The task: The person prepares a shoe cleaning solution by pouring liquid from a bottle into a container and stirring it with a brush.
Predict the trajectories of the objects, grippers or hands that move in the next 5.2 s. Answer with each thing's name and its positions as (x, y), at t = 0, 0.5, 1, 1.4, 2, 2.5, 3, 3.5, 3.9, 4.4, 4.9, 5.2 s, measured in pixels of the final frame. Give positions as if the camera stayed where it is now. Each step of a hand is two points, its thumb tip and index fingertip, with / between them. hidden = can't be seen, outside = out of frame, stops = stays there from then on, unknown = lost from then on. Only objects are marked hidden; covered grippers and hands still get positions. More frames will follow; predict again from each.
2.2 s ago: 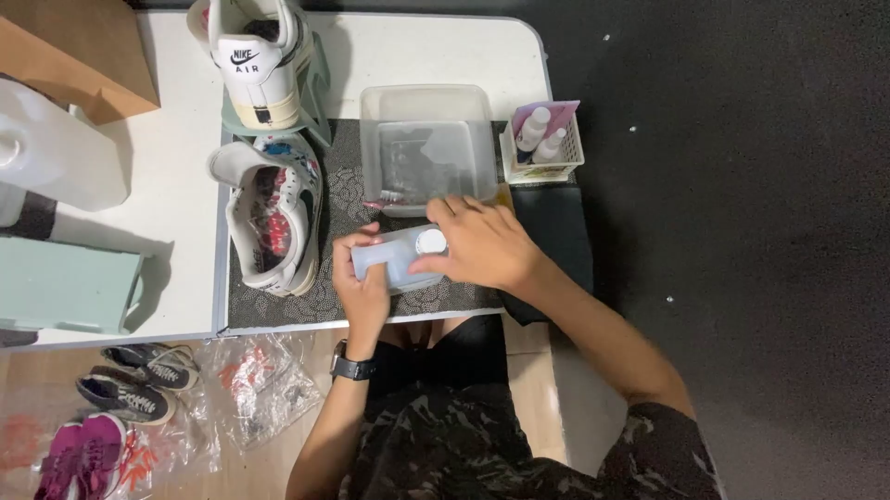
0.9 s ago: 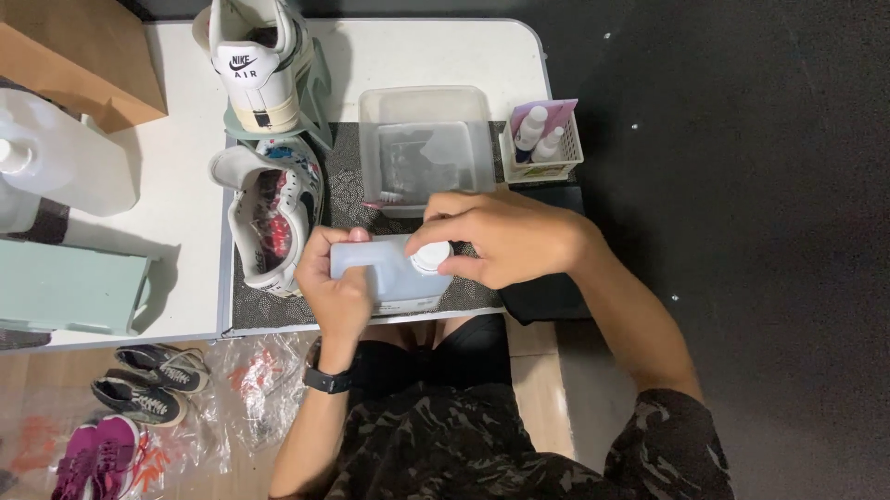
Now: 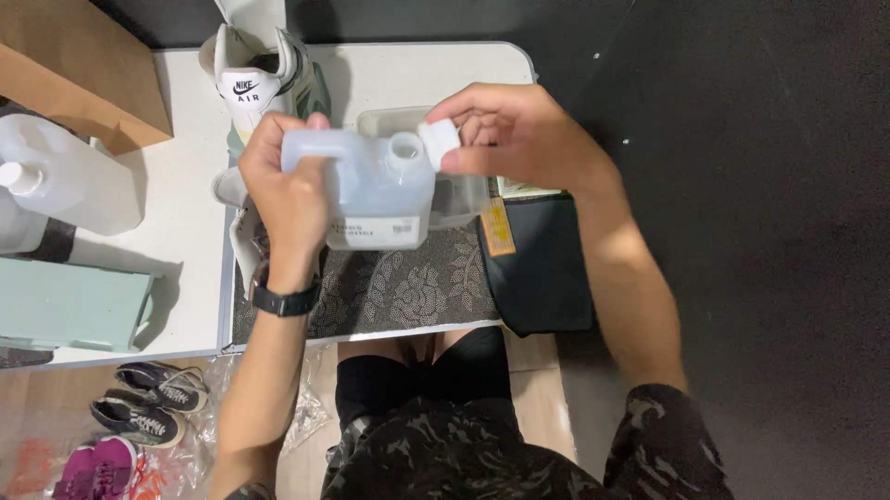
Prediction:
translucent shoe cleaner jug: (364, 189) (380, 135) (382, 123) (382, 126) (385, 126) (390, 121) (397, 125) (400, 125) (400, 127) (402, 129) stops
white screw cap: (439, 142) (460, 112) (472, 126) (465, 169) (461, 156) (456, 132) (459, 130) (458, 135) (454, 141) stops
left hand: (320, 126)/(310, 152) (344, 83)/(337, 92) (345, 79)/(339, 81) (347, 78)/(338, 86) (359, 66)/(347, 89) (359, 90)/(362, 82) (373, 85)/(374, 75) (368, 87)/(376, 73) (387, 73)/(383, 68) (377, 88)/(380, 76) (379, 94)/(388, 80) (381, 96)/(390, 84)
right hand: (444, 170)/(429, 125) (465, 128)/(460, 109) (476, 141)/(471, 109) (470, 185)/(464, 153) (460, 170)/(459, 139) (449, 149)/(457, 118) (451, 147)/(456, 112) (450, 150)/(457, 119) (446, 157)/(454, 124) (442, 160)/(452, 129) stops

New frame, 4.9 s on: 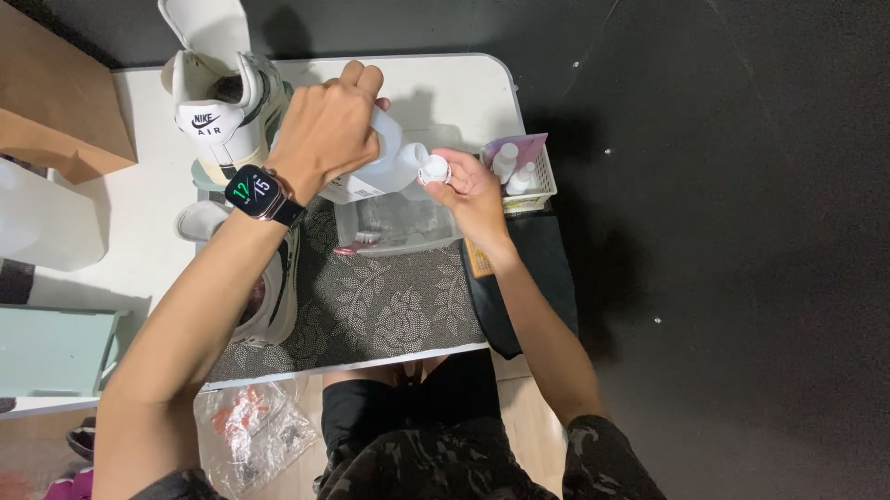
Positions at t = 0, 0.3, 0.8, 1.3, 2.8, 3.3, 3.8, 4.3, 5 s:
translucent shoe cleaner jug: (382, 158) (384, 158) (385, 160) (384, 161) (385, 161) (354, 156) (338, 155) stops
white screw cap: (434, 171) (434, 170) (435, 170) (435, 171) (436, 169) (422, 161) (408, 176) (413, 177) (415, 170)
left hand: (351, 122)/(360, 106) (354, 123)/(362, 111) (360, 118)/(365, 108) (358, 119)/(364, 110) (368, 116)/(369, 104) (321, 105)/(313, 107) (293, 102)/(289, 103) (295, 98)/(290, 104) (295, 93)/(283, 102)
right hand: (426, 186)/(435, 153) (426, 187)/(436, 154) (427, 188)/(436, 154) (427, 187)/(436, 155) (429, 185)/(437, 153) (415, 175)/(424, 146) (406, 188)/(404, 164) (410, 188)/(398, 171) (411, 180)/(414, 155)

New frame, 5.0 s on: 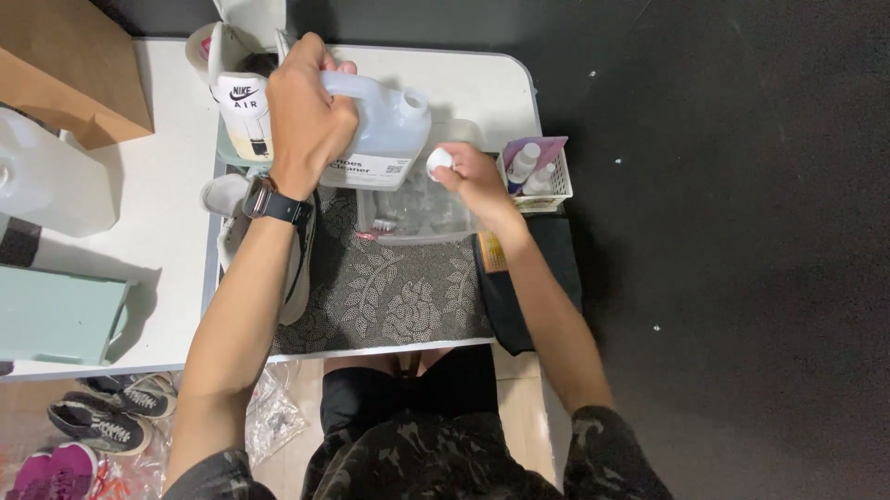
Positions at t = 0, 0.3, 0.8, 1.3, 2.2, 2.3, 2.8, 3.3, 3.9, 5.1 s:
translucent shoe cleaner jug: (375, 133) (375, 133) (391, 147) (402, 148) (406, 152) (406, 152) (385, 145) (382, 144) (382, 137) (371, 163)
white screw cap: (439, 162) (454, 141) (453, 140) (452, 147) (450, 150) (453, 148) (448, 161) (431, 172) (436, 173) hidden
left hand: (340, 74)/(328, 82) (347, 81)/(336, 83) (361, 108)/(360, 89) (380, 98)/(379, 84) (389, 108)/(390, 84) (383, 111)/(386, 85) (348, 93)/(342, 89) (343, 90)/(336, 92) (346, 66)/(321, 91) (329, 81)/(301, 107)
right hand: (436, 171)/(439, 147) (456, 149)/(455, 125) (450, 150)/(449, 123) (448, 157)/(454, 129) (448, 161)/(452, 133) (451, 159)/(454, 131) (448, 171)/(444, 148) (456, 182)/(437, 172) (457, 189)/(437, 177) (440, 190)/(422, 183)

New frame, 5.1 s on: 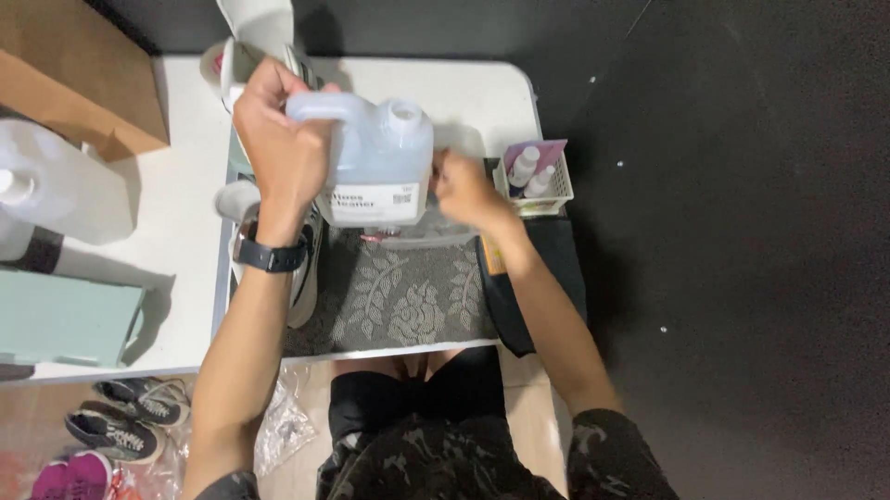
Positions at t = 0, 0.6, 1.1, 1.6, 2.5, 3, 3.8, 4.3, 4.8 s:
translucent shoe cleaner jug: (370, 161) (404, 244) (415, 282) (403, 290) (416, 300) (416, 300) (418, 293) (411, 291) (405, 292)
white screw cap: hidden (461, 188) (448, 249) (433, 264) (442, 262) (440, 246) (450, 259) (433, 272) (431, 273)
left hand: (330, 85)/(304, 110) (373, 196)/(363, 206) (387, 252)/(378, 263) (382, 267)/(383, 272) (433, 273)/(440, 249) (425, 247)/(427, 240) (439, 301)/(433, 253) (432, 305)/(414, 235) (410, 305)/(392, 287)
right hand: (440, 192)/(422, 185) (464, 218)/(451, 169) (456, 265)/(434, 230) (424, 279)/(416, 253) (438, 271)/(437, 253) (435, 257)/(444, 225) (448, 270)/(461, 235) (427, 283)/(425, 261) (431, 299)/(415, 263)

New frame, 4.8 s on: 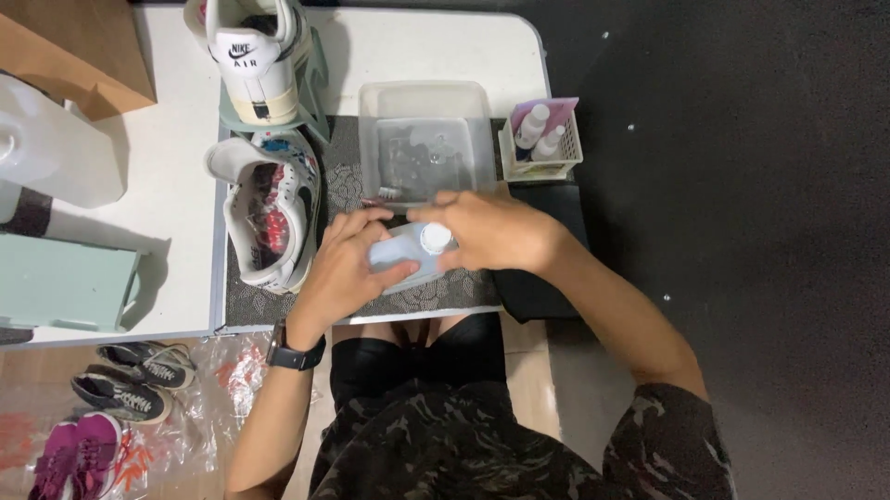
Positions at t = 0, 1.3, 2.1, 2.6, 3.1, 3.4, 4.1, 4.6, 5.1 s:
translucent shoe cleaner jug: (409, 257) (410, 257) (409, 110) (409, 40) stops
white screw cap: (435, 237) (438, 241) (434, 86) (433, 10) (427, 5) outside stops
small white bottle with navy label: (530, 129) (530, 129) (530, 129) (530, 129) (530, 129) (532, 126) (502, 210) (433, 245) (415, 235)
left hand: (414, 271)/(395, 252) (409, 263)/(402, 268) unknown
right hand: (436, 264)/(419, 227) (441, 251)/(439, 225) unknown

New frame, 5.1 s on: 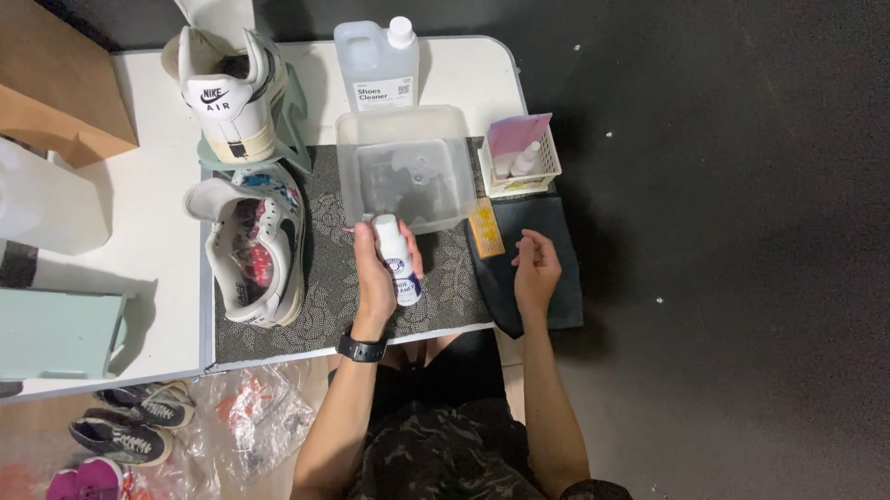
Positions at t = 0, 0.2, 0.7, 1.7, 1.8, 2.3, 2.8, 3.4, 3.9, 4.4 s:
small white bottle with navy label: (396, 260) (396, 268) (239, 268) (268, 253) (277, 259) (269, 268) (277, 241) (273, 236) (293, 244) (169, 284)
left hand: (365, 222)/(409, 237) (371, 222)/(402, 242) (212, 254)/(208, 226) (249, 237)/(190, 229) (244, 233)/(227, 219) (261, 231)/(243, 215) (247, 232)/(242, 223) (230, 228)/(247, 218) (251, 225)/(254, 225) (139, 298)/(147, 268)

